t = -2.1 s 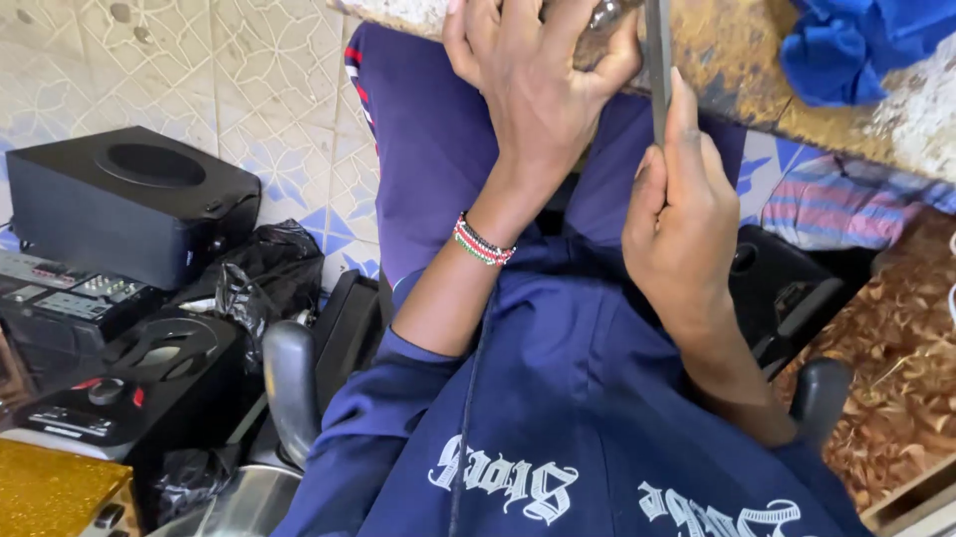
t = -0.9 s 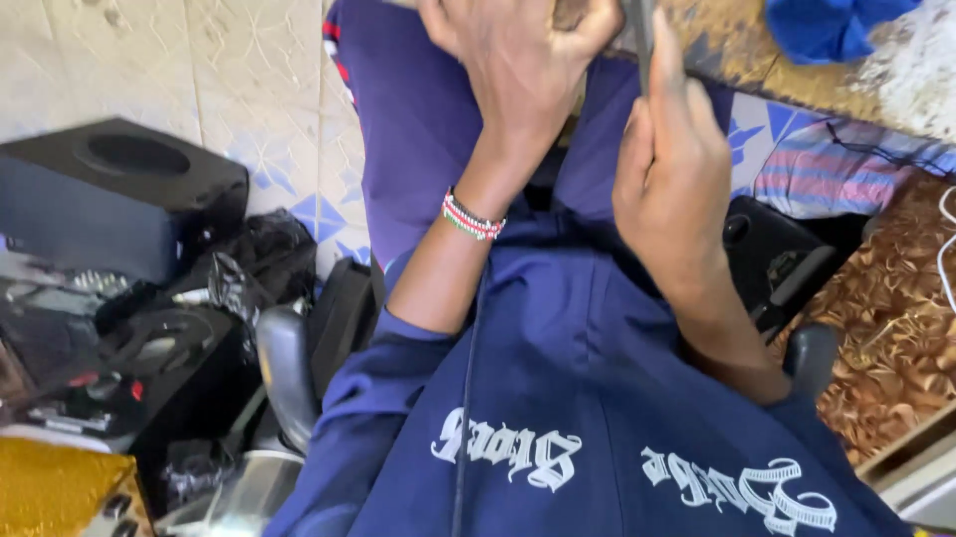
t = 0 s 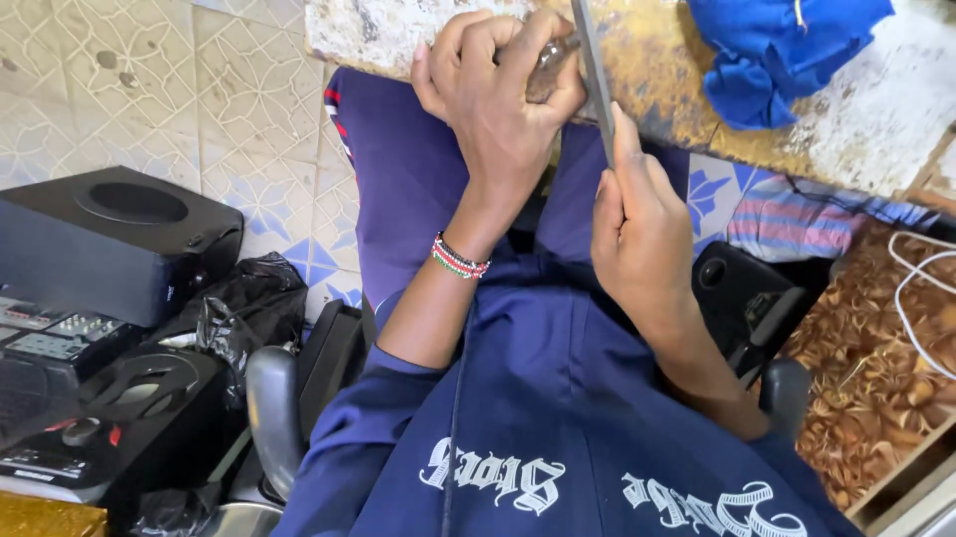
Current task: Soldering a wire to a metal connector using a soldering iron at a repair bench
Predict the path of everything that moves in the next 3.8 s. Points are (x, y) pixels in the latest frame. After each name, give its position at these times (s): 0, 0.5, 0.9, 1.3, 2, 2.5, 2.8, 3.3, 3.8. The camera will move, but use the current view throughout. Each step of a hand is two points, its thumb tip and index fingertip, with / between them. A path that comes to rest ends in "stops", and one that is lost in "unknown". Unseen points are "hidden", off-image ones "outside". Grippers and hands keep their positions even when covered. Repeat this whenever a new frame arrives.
flat metal file: (595, 72) (596, 55) (594, 50) (592, 55) (597, 63) (596, 65) (597, 66) (597, 65) (604, 45)
right hand: (612, 174)/(618, 111) (615, 169)/(621, 99) (608, 153)/(618, 87) (608, 169)/(617, 101) (607, 161)/(622, 95) (610, 163)/(621, 95) (609, 167)/(619, 100) (611, 165)/(619, 96) (616, 146)/(627, 73)

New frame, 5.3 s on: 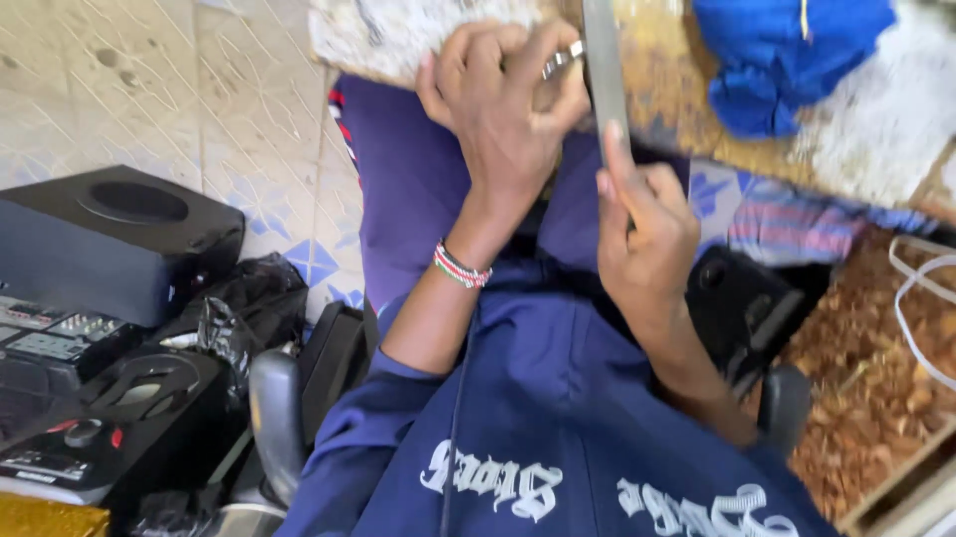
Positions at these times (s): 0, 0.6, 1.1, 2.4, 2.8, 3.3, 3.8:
flat metal file: (606, 82) (605, 74) (606, 78) (603, 67) (643, 23) (646, 5) (654, 17)
right hand: (608, 178)/(615, 131) (607, 170)/(614, 123) (607, 173)/(614, 125) (605, 163)/(611, 115) (635, 111)/(654, 57) (640, 55)/outside (654, 81)/(689, 19)

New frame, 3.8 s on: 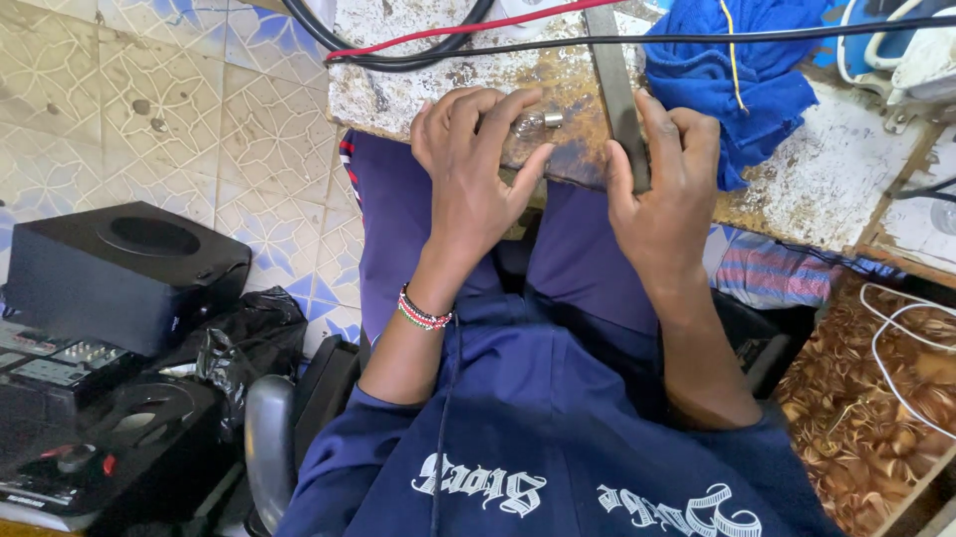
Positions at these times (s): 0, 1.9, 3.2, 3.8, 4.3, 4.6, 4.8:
flat metal file: (617, 90) (614, 112) stops
white spool of solder wire: hidden (450, 158) (509, 187) stops
left hand: (551, 139)/(536, 99) (501, 155)/(500, 151) (525, 164)/(538, 162) (527, 160)/(537, 159) (533, 158)/(542, 157) stops
right hand: (617, 141)/(642, 93) outside (682, 246)/(673, 227) (695, 234)/(690, 212) (692, 234)/(685, 211) stops

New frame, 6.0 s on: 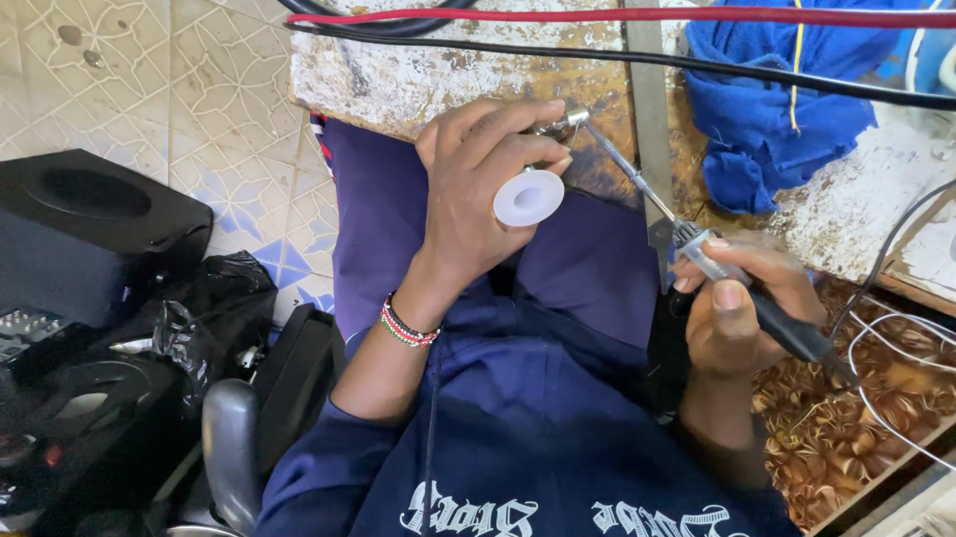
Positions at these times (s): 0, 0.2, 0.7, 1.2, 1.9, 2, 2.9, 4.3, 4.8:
white spool of solder wire: (529, 197) (530, 199) (530, 201) (529, 200) (513, 206) (488, 192) (510, 177) (537, 332) (470, 201)
soldering iron with black handle: (704, 249) (708, 248) (704, 248) (704, 247) (739, 266) (746, 269) (744, 230) (690, 286) (690, 286)
left hand: (558, 156)/(561, 162) (563, 154)/(561, 164) (561, 152)/(560, 166) (561, 153)/(560, 165) (560, 168)/(555, 166) (539, 156)/(531, 141) (564, 153)/(546, 99) (595, 339)/(590, 298) (506, 202)/(487, 155)
right hand: (728, 282)/(713, 248) (735, 280)/(723, 249) (729, 281)/(715, 246) (729, 276)/(711, 241) (770, 306)/(763, 263) (776, 309)/(766, 264) (757, 271)/(753, 213) (638, 318)/(674, 318) (621, 316)/(655, 314)

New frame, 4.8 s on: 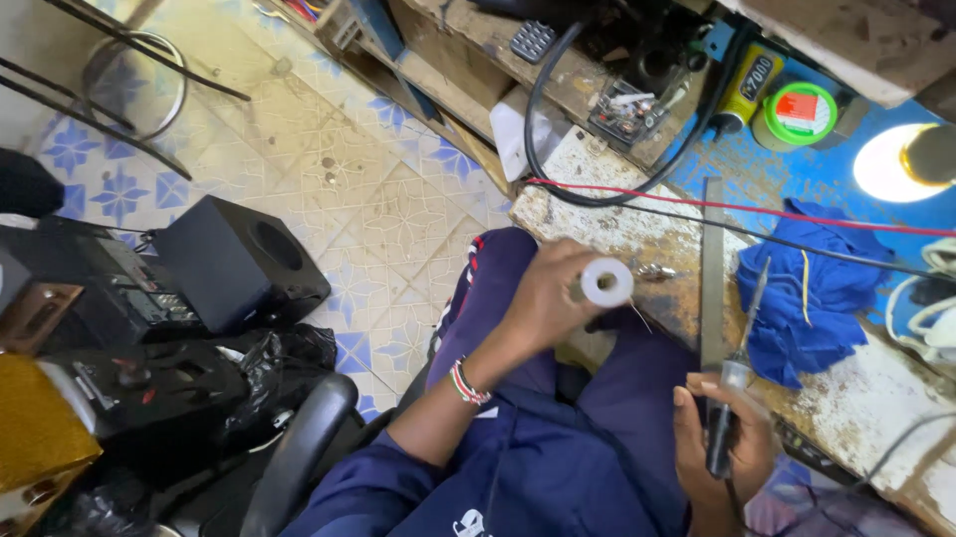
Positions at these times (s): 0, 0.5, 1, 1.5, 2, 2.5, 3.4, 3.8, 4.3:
small glass bulb with metal connector base: (656, 273) (656, 273) (656, 273) (656, 273) (630, 265) (628, 248) (617, 284) (548, 313) (572, 327)
white spool of solder wire: (605, 282) (612, 248) (616, 250) stops
soldering iron with black handle: (735, 374) (756, 385) (762, 393) (772, 400) (758, 396) (752, 395) (766, 396) (767, 411) (774, 437)
left hand: (620, 298)/(617, 267) (601, 272)/(622, 219) (656, 294)/(648, 259) (644, 309)/(644, 276) (628, 284)/(632, 254) (627, 265)/(631, 239) (610, 303)/(614, 269) (531, 311)/(549, 311) (555, 309)/(569, 327)
right hand: (683, 390)/(708, 389) (713, 407)/(727, 400) (721, 419)/(738, 412) (745, 425)/(758, 413) (733, 424)/(743, 411) (727, 420)/(738, 409) (740, 422)/(753, 411) (762, 448)/(786, 394) (761, 464)/(785, 448)

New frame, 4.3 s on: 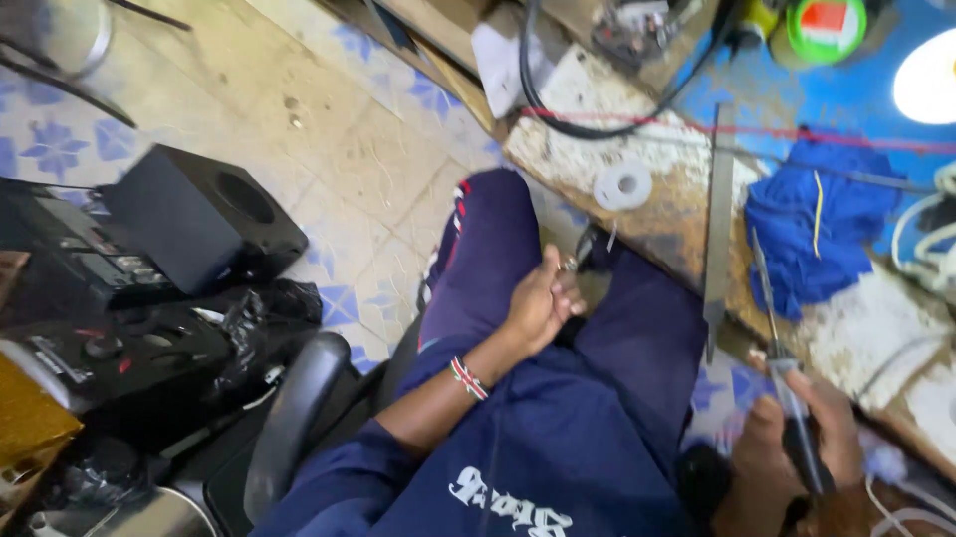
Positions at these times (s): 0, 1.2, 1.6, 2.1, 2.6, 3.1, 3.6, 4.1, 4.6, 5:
small glass bulb with metal connector base: (568, 267) (598, 268) (598, 268) (598, 268) (598, 267) (598, 268) (594, 280) (606, 320) (649, 300) (790, 222)
soldering iron with black handle: (784, 368) (679, 342) (676, 339) (673, 337) (673, 336) (675, 337) (699, 350) (706, 378) (810, 440) (910, 535)
left hand: (552, 250)/(567, 267) (580, 239)/(606, 250) (582, 239)/(608, 250) (582, 238)/(606, 249) (582, 238)/(606, 249) (582, 239)/(606, 250) (583, 247)/(615, 270) (593, 304)/(621, 309) (663, 331)/(669, 304) (822, 260)/(822, 243)
right hand: (771, 395)/(793, 379) (685, 359)/(690, 350) (680, 353)/(682, 345) (677, 355)/(679, 345) (673, 355)/(675, 344) (675, 354)/(677, 345) (702, 368)/(706, 357) (691, 397)/(686, 382) (801, 469)/(795, 437) outside

